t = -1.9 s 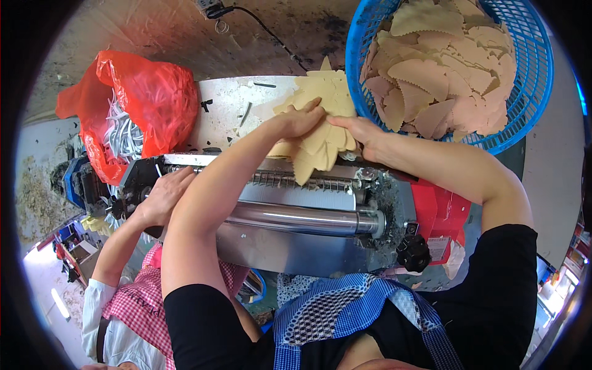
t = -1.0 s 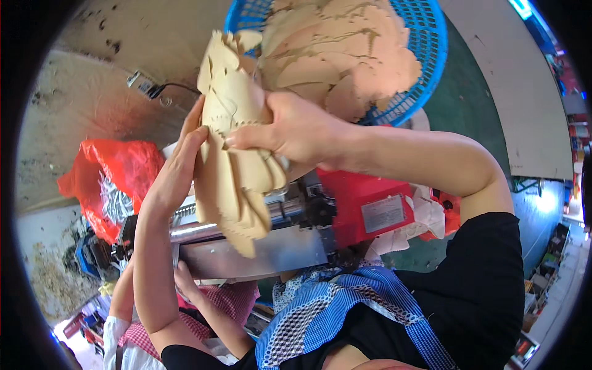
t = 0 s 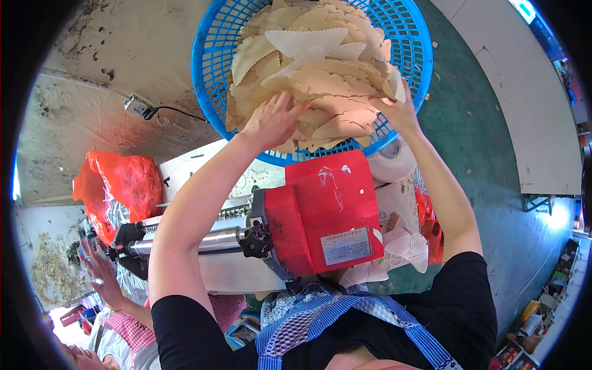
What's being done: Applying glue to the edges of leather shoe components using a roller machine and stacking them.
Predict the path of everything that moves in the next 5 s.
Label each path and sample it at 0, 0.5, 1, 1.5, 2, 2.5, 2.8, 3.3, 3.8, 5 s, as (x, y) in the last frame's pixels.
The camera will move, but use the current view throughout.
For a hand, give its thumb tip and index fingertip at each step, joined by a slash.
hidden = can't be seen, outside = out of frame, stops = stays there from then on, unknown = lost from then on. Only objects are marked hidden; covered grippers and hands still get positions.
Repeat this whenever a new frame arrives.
stack of tan leather pieces: (331, 97) (340, 90) (330, 97) (330, 97) (330, 97) (330, 97) (330, 97) (327, 103) (332, 100) (340, 101)
long white serrated piece: (305, 42) (305, 42) (305, 42) (312, 43) (290, 25) hidden hidden hidden hidden hidden
left hand: (289, 129)/(309, 104) (320, 134)/(341, 113) (314, 96)/(326, 78) (305, 59)/(295, 49) (287, 43)/(274, 33) (233, 33)/(235, 13) (257, 85)/(265, 59) (286, 102)/(289, 74) (305, 127)/(327, 116) (324, 88)/(326, 60)
right hand: (371, 97)/(385, 75) (398, 61)/(399, 56) (399, 37)/(411, 27) (350, 37)/(352, 38) (322, 33)/(323, 34) (319, 2)/outside (340, 38)/(342, 16) (348, 85)/(349, 68) (353, 77)/(359, 68) (367, 122)/(365, 108)

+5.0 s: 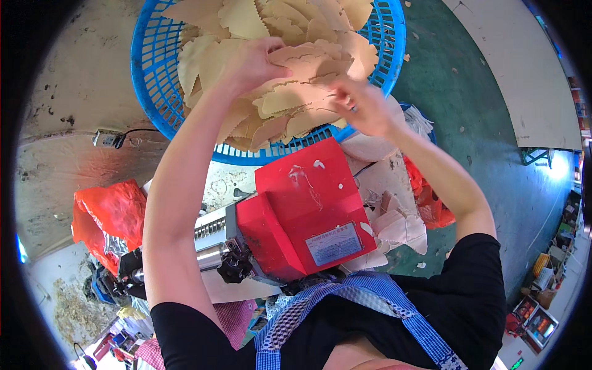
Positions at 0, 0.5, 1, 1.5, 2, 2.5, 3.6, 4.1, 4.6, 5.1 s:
stack of tan leather pieces: (305, 83) (295, 84) (272, 59) (274, 31) (238, 89) (267, 92) stops
small pale scalloped piece: hidden hidden hidden hidden (325, 69) (323, 69) (364, 60) hidden hidden hidden
left hand: (283, 74)/(281, 42) (274, 75)/(269, 65) (238, 52)/(229, 41) (224, 26)/(208, 27) (205, 94)/(199, 80) (246, 137)/(259, 124) (296, 148)/(301, 138) (267, 132)/(258, 128) (281, 117)/(296, 101) (269, 111)/(279, 102)
right hand: (338, 102)/(334, 87) (322, 114)/(316, 99) (299, 87)/(315, 75) (299, 48)/(317, 44) (282, 113)/(293, 106) (331, 79)/(339, 75) (364, 75)/(364, 66) (329, 122)/(319, 108) (346, 88)/(338, 77) (412, 83)/(407, 77)

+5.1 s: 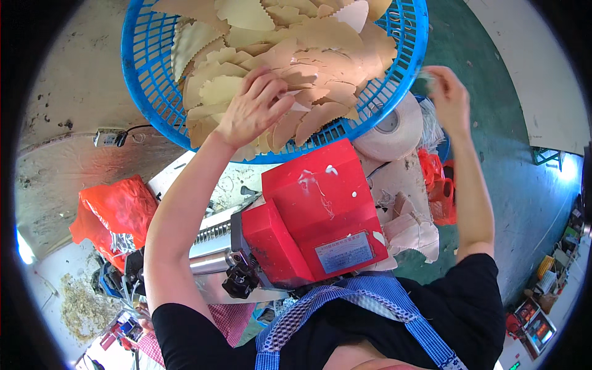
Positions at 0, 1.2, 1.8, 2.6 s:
white serrated piece: (352, 16) (444, 31) (402, 67) (411, 27)
large tan serrated leather piece: (328, 36) (384, 23) (364, 98) (311, 83)
left hand: (277, 108)/(288, 98) (286, 62)/(292, 68) (331, 103)/(331, 107) (281, 98)/(286, 98)
right hand: (433, 81)/(427, 74) (446, 38)/(441, 34) (404, 68)/(402, 66) (426, 76)/(430, 60)

